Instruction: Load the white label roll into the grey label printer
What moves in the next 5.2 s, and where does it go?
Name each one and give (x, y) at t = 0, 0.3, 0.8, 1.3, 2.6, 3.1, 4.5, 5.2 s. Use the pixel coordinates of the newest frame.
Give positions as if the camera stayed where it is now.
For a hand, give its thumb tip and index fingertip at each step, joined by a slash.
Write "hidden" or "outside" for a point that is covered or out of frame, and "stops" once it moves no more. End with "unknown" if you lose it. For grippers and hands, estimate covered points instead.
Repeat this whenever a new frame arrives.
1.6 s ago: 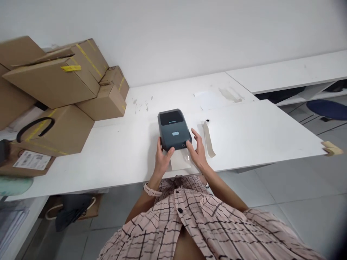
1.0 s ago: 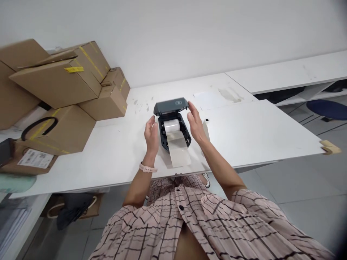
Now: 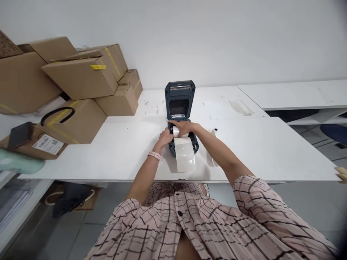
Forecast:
grey label printer with hinged lid: (181, 121) (181, 121) (181, 121) (181, 121) (181, 121) (181, 121) (181, 135) (182, 136)
large white label roll: (179, 131) (193, 125) (201, 126) stops
small white paper roll with black core: (215, 132) (215, 132) (215, 130) (215, 129) (180, 135) stops
left hand: (172, 137)/(171, 131) (172, 136)/(171, 130) (171, 136)/(171, 130) (172, 136)/(171, 129) (175, 134)/(173, 128) (176, 134)/(172, 127) (175, 144)/(169, 140) (183, 160)/(179, 162)
right hand: (179, 138)/(169, 121) (194, 130)/(184, 108) (200, 127)/(199, 112) (212, 133)/(210, 127) (180, 147)/(175, 145) (179, 147)/(175, 146) (191, 138)/(197, 129) (192, 140)/(187, 129)

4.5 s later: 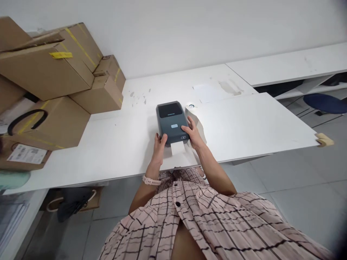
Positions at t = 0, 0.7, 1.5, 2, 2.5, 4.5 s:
grey label printer with hinged lid: (172, 123) (173, 125) (173, 122) (170, 109) stops
large white label roll: (191, 110) (191, 110) (191, 110) (191, 110) (191, 110) (180, 102)
left hand: (166, 134)/(160, 130) (176, 149)/(173, 151) (156, 135)/(156, 128) (166, 123)/(159, 115) (162, 127)/(156, 114) (163, 127)/(158, 115)
right hand: (182, 125)/(188, 115) (183, 128)/(176, 117) (192, 126)/(192, 116) (176, 92)/(178, 80) (171, 125)/(166, 125) (175, 113)/(170, 103)

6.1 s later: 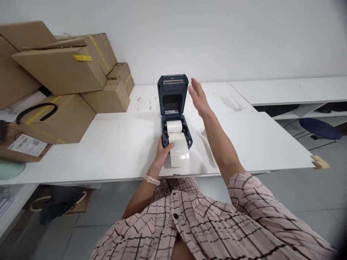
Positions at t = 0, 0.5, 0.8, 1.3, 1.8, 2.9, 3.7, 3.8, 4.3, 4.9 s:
grey label printer with hinged lid: (175, 116) (177, 128) (175, 129) (176, 129) (176, 129) (178, 129) (176, 118) (174, 115) stops
large white label roll: (174, 126) (174, 126) (174, 126) (174, 126) (174, 126) (174, 126) (174, 126) (174, 126) (173, 128) (199, 114)
left hand: (174, 142)/(165, 134) (166, 144)/(160, 137) (170, 135)/(163, 129) (170, 138)/(164, 132) (181, 152)/(177, 157) (165, 141)/(163, 133) (164, 122)/(160, 117) (168, 129)/(163, 122) (167, 132)/(165, 123) (166, 132)/(164, 123)
right hand: (188, 89)/(185, 81) (190, 122)/(186, 119) (187, 134)/(190, 126) (188, 135)/(190, 125) (188, 135)/(189, 126) (192, 141)/(193, 131) (188, 104)/(193, 90) (181, 94)/(189, 77) (172, 133)/(164, 118) (198, 119)/(193, 97)

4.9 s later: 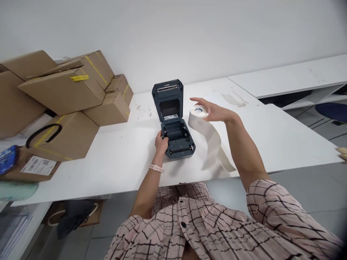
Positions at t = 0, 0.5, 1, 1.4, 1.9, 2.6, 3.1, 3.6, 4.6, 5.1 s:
grey label printer with hinged lid: (173, 121) (173, 121) (173, 121) (173, 121) (173, 121) (173, 121) (173, 121) (173, 121) (173, 123) (177, 136)
large white label roll: (198, 117) (194, 124) stops
small white paper roll with black core: (210, 132) (210, 132) (200, 125) (174, 134) (176, 136) stops
left hand: (167, 139)/(165, 129) (167, 139)/(164, 129) (168, 139)/(165, 129) (168, 138)/(165, 129) (168, 139)/(165, 130) (170, 135)/(165, 129) (172, 134)/(165, 128) (172, 134)/(165, 128) (181, 156)/(166, 146) (164, 144)/(160, 140)
right hand: (197, 123)/(189, 100) (202, 125)/(198, 112) (197, 133)/(188, 128) (174, 136)/(168, 131) (181, 150)/(175, 149) (184, 153)/(179, 155) (187, 154)/(182, 153) (187, 156)/(183, 153) (180, 69)/(171, 78) (185, 139)/(191, 126)

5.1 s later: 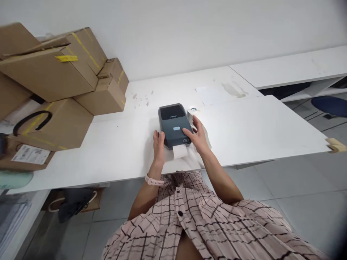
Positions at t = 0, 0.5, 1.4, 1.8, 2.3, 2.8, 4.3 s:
grey label printer with hinged lid: (175, 126) (175, 125) (174, 126) (174, 122) (172, 113) stops
small white paper roll with black core: (174, 126) (174, 126) (174, 126) (174, 126) (174, 126) (174, 126) (211, 125)
left hand: (162, 133)/(157, 130) (170, 135)/(164, 131) (169, 149)/(173, 158) (164, 129)/(158, 123) (167, 127)/(158, 120) (166, 127)/(158, 120) (161, 127)/(157, 119)

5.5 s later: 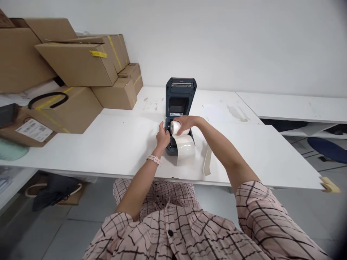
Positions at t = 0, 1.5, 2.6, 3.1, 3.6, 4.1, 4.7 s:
grey label printer with hinged lid: (180, 118) (180, 118) (181, 130) stops
right hand: (178, 135)/(174, 126) (195, 116)/(190, 114) (189, 136)/(192, 127) (190, 136)/(194, 128) (190, 136)/(193, 128) (176, 140)/(175, 132) (193, 144)/(196, 134)

